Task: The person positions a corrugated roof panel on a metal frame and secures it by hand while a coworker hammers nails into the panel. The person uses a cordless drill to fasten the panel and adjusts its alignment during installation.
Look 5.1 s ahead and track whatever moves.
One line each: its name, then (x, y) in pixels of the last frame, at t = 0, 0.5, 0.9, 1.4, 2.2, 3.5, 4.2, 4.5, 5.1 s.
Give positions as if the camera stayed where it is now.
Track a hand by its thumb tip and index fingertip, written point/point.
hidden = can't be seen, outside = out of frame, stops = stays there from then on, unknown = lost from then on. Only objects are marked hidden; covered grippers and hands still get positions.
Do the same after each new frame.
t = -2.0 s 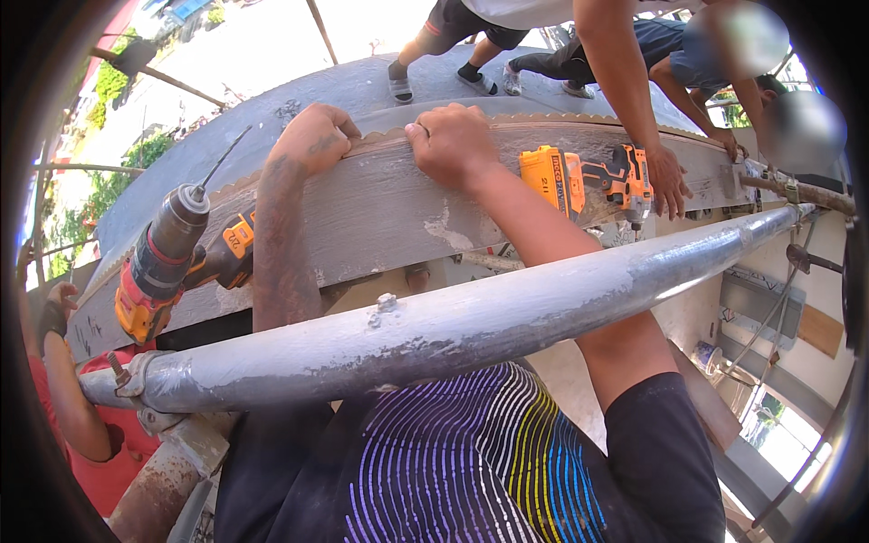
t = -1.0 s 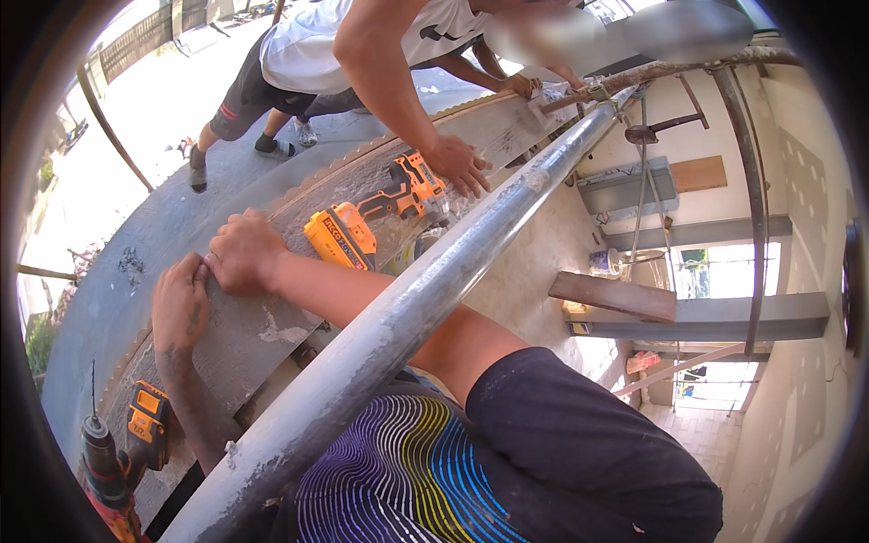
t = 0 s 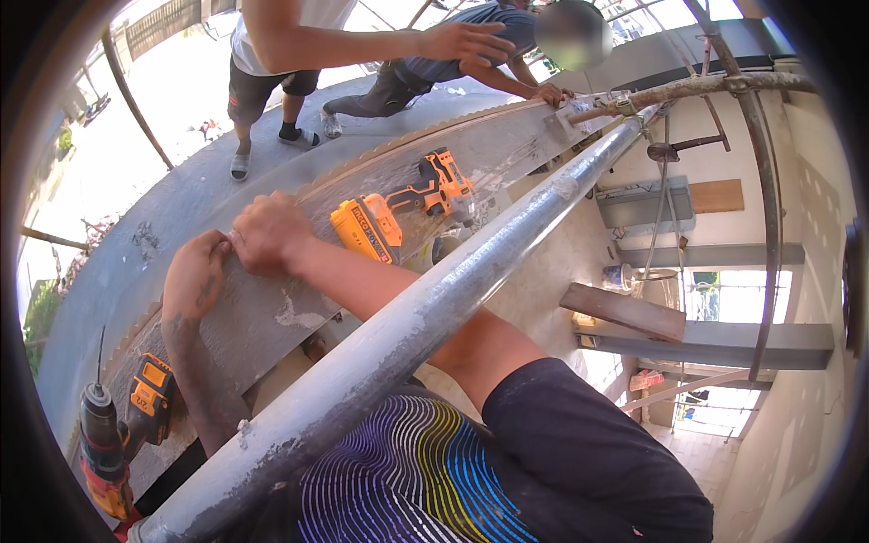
corrugated wooden panel: (350, 166) (302, 193) (331, 179) (335, 174) (312, 192) (296, 213) (297, 212) stops
left hand: (224, 244)/(224, 247) (223, 243)/(217, 251) (231, 246)/(222, 253) (231, 244)/(222, 252) (234, 246)/(229, 251) (224, 284)/(205, 271) (196, 282)/(190, 277) (199, 278)/(192, 275) (205, 285)/(195, 278)
right hand: (234, 237)/(247, 241) (319, 155)/(322, 141) (458, 116)/(456, 116) (454, 112)/(460, 122) (458, 114)/(460, 121) (465, 115)/(463, 124) stops

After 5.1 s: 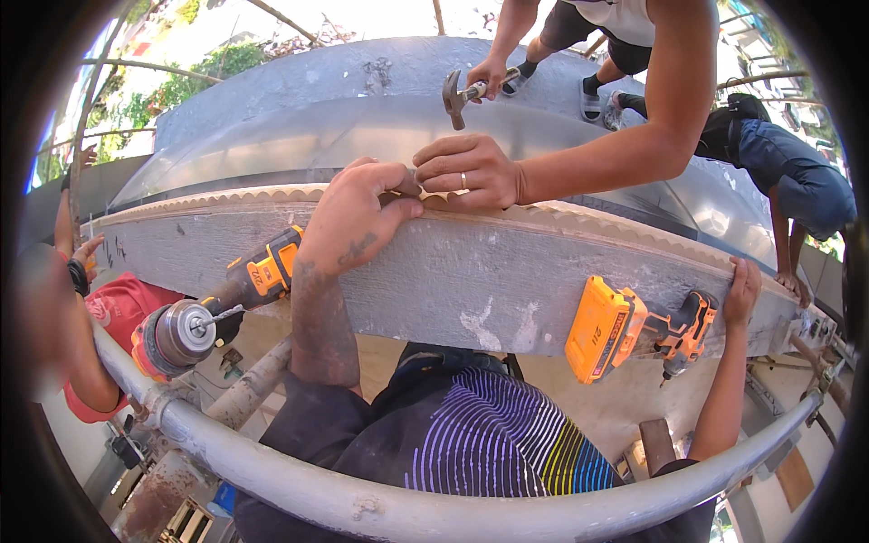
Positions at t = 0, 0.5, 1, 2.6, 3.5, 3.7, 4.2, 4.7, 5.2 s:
corrugated wooden panel: (563, 213) (559, 214) (615, 225) (602, 218) stops
left hand: (415, 211)/(410, 195) (511, 277)/(506, 259) (599, 247)/(581, 216) (615, 271)/(582, 226) (602, 270)/(579, 231) (603, 269)/(580, 231) (602, 269)/(576, 228) (591, 257)/(570, 218) (598, 263)/(576, 224)

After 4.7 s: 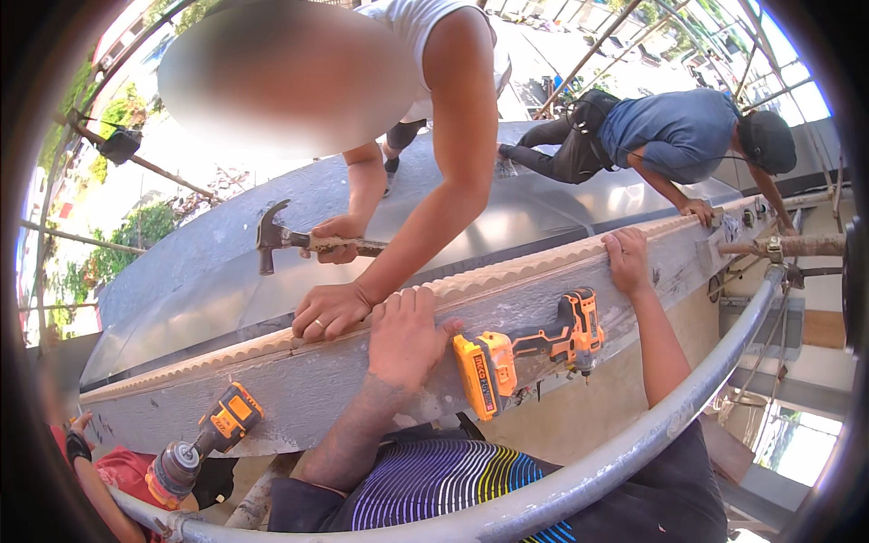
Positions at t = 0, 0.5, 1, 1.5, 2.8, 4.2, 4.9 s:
corrugated wooden panel: (468, 282) (473, 284) (427, 282) (462, 288) (445, 284) (452, 281) (452, 280)
left hand: (460, 320)/(430, 298) (469, 321)/(438, 300) (477, 318)/(445, 298) (476, 319)/(445, 300) (458, 319)/(437, 299) (468, 316)/(435, 294) (471, 318)/(435, 293)
right hand: (615, 235)/(613, 243) (620, 233)/(616, 239) (626, 232)/(621, 238) (598, 224)/(601, 226) (463, 300)/(459, 295) stops

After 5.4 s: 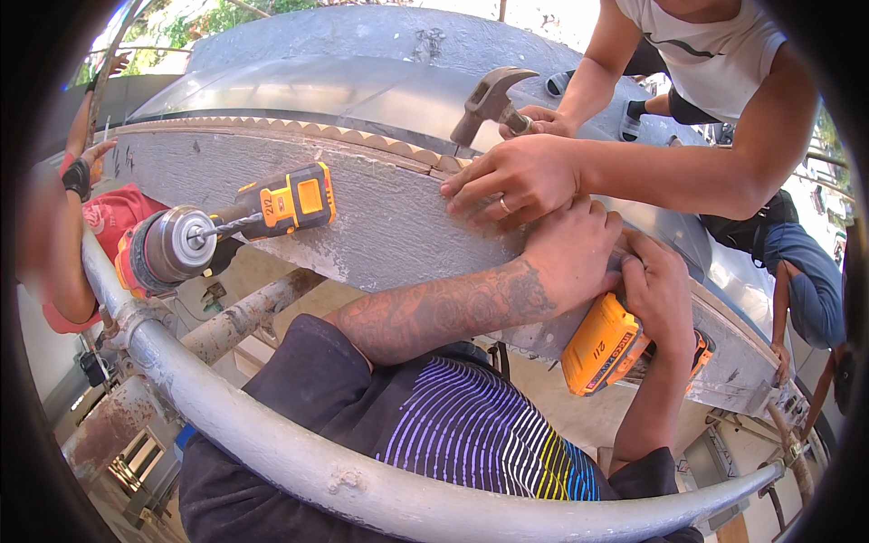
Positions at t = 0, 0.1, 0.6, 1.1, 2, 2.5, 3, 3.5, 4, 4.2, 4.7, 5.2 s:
corrugated wooden panel: (627, 228) (628, 228) (627, 229) (629, 230) (624, 231) (623, 225) (621, 226) (619, 225) (615, 221) (615, 215) (618, 219) (589, 210)
left hand: (616, 274)/(601, 225) (616, 274)/(601, 225) (615, 275)/(601, 226) (612, 275)/(600, 228) (610, 276)/(599, 228) (609, 276)/(599, 232) (609, 277)/(599, 230) (600, 270)/(591, 226) (591, 264)/(584, 227) (588, 265)/(583, 228) (600, 273)/(589, 235) (559, 259)/(544, 195)
right hand: (632, 257)/(624, 242) (632, 258)/(624, 242) (633, 258)/(624, 238) (633, 258)/(623, 239) (630, 259)/(623, 241) (627, 263)/(623, 244) (629, 263)/(623, 240) (620, 260)/(619, 251) (610, 258)/(615, 258) (608, 257)/(614, 256) (617, 264)/(618, 250) (622, 264)/(620, 240)

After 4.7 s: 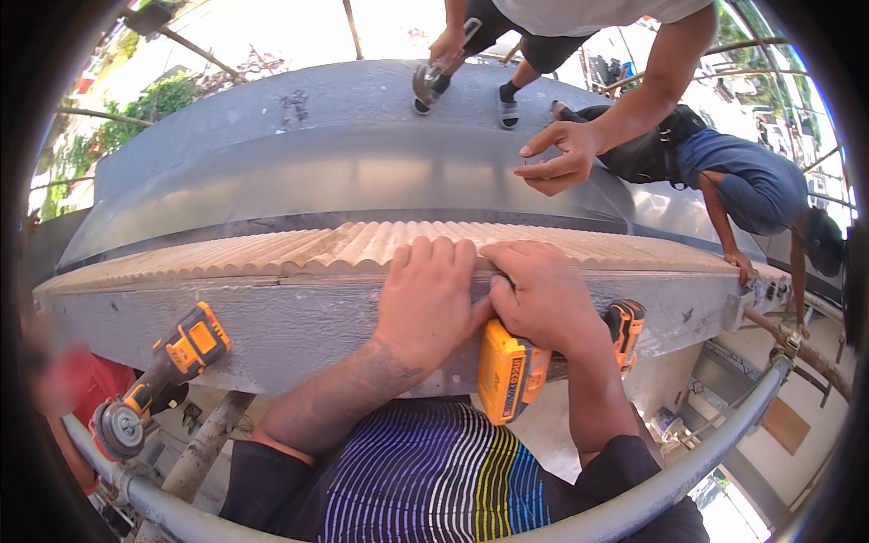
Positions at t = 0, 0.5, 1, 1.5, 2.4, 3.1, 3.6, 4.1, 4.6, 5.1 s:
corrugated wooden panel: (482, 235) (444, 244) (479, 241) (476, 244) (475, 249) (477, 251) (476, 250) (392, 248) (394, 248) (495, 244)
left hand: (485, 295)/(458, 265) (431, 305)/(392, 251) (369, 285)/(346, 234) (350, 276)/(331, 252) (344, 267)/(336, 255) (342, 266)/(336, 255) (343, 267)/(335, 254) (343, 265)/(335, 256) (344, 266)/(336, 251) (331, 263)/(326, 253)

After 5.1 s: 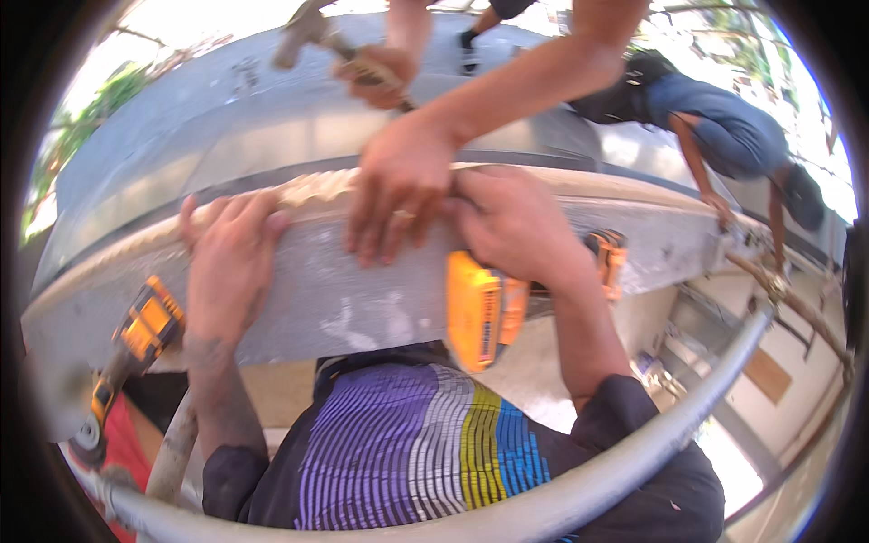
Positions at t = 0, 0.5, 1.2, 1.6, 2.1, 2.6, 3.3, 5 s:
corrugated wooden panel: (455, 171) (527, 171) (468, 163) (461, 161) (413, 173) (402, 175) (425, 169) (408, 178)
left hand: (276, 212)/(272, 204) (262, 215)/(259, 206) (285, 219)/(279, 206) (280, 220)/(273, 209) (282, 217)/(276, 205) (283, 215)/(277, 207) (340, 218)/(320, 198) (338, 219)/(316, 199)
right hand: (448, 206)/(456, 202) (435, 204)/(444, 201) (459, 208)/(460, 196) (453, 207)/(461, 202) (450, 204)/(458, 193) (450, 208)/(449, 184) stops

